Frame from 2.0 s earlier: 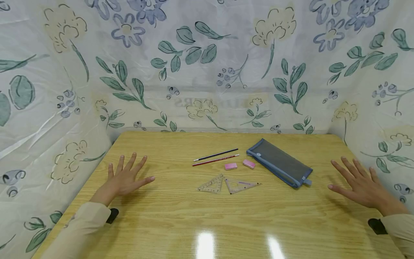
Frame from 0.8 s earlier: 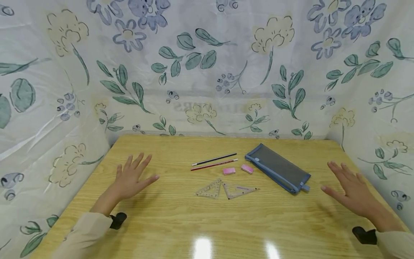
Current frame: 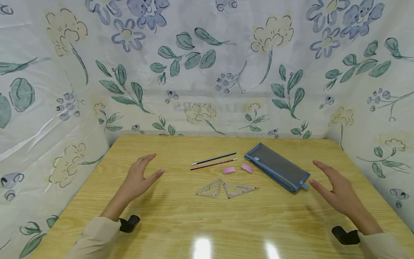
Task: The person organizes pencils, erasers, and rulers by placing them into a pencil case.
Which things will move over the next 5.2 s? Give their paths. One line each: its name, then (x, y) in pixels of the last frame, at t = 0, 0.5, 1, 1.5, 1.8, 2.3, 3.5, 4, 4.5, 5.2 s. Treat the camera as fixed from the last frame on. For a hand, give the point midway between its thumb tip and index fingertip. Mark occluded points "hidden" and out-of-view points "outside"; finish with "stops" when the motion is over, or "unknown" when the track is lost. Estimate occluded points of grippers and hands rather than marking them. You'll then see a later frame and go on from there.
left hand: (150, 162) (159, 164) (169, 170) (179, 176) (183, 180) (193, 187) (199, 196) (202, 194) stops
right hand: (299, 169) (288, 172) (283, 175) (281, 179) (279, 180) (279, 183) (276, 185) stops

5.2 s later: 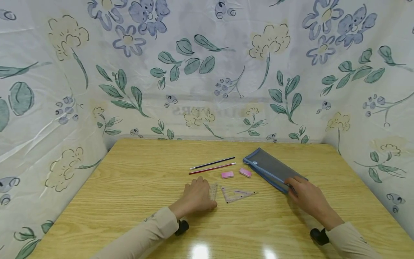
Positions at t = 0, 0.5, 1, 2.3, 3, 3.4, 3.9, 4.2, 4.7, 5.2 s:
clear 45-degree triangle ruler: (213, 193) (212, 193) (212, 193) (212, 192) (213, 190) (216, 186) (223, 182) (229, 177) (237, 171) (245, 169)
left hand: (200, 197) (198, 198) (197, 198) (197, 198) (200, 191) (204, 187) (211, 183) (218, 178) (226, 172) (233, 170)
right hand: (274, 186) (275, 182) (276, 181) (280, 176) (283, 173) stops

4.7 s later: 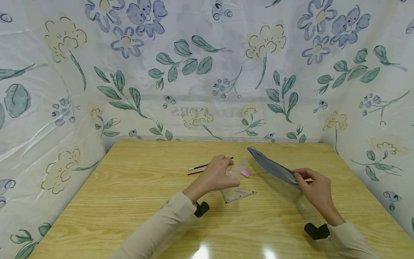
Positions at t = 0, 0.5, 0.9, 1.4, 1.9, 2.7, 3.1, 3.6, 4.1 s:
clear 45-degree triangle ruler: (235, 171) (243, 169) (249, 168) (255, 167) (260, 168) (266, 170) (268, 170) (270, 170) (273, 170)
left hand: (225, 172) (231, 170) (237, 169) (243, 168) (248, 170) (254, 172) (255, 172) stops

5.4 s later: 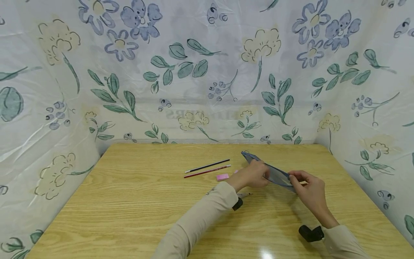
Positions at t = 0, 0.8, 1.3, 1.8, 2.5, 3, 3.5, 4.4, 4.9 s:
left hand: (257, 179) (256, 174) (249, 173) (245, 174) (236, 175) (230, 176) (227, 178) (220, 192) (215, 197)

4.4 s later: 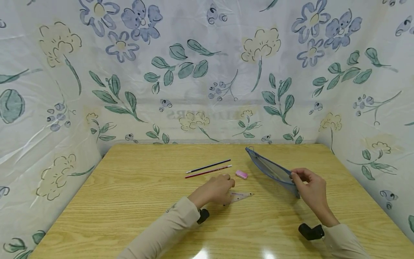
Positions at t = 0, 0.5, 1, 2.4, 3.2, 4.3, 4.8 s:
clear pinkish long triangle ruler: (235, 197) (235, 197) (235, 197) (236, 198) (235, 197) (235, 188) (234, 183)
left hand: (221, 192) (216, 197) (215, 199) (215, 199) (218, 199) (221, 191) (220, 187)

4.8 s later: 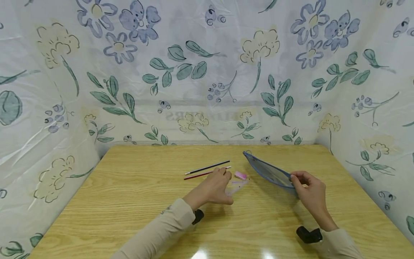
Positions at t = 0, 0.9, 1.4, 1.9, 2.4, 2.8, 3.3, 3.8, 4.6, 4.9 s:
clear pinkish long triangle ruler: (234, 186) (235, 180) (240, 176) (244, 174) (247, 174) (251, 175) (255, 175) (258, 175) (262, 176) (264, 176)
left hand: (219, 188) (223, 179) (227, 176) (231, 175) (235, 175) (239, 176) (242, 175) (244, 177) (247, 181) (249, 180)

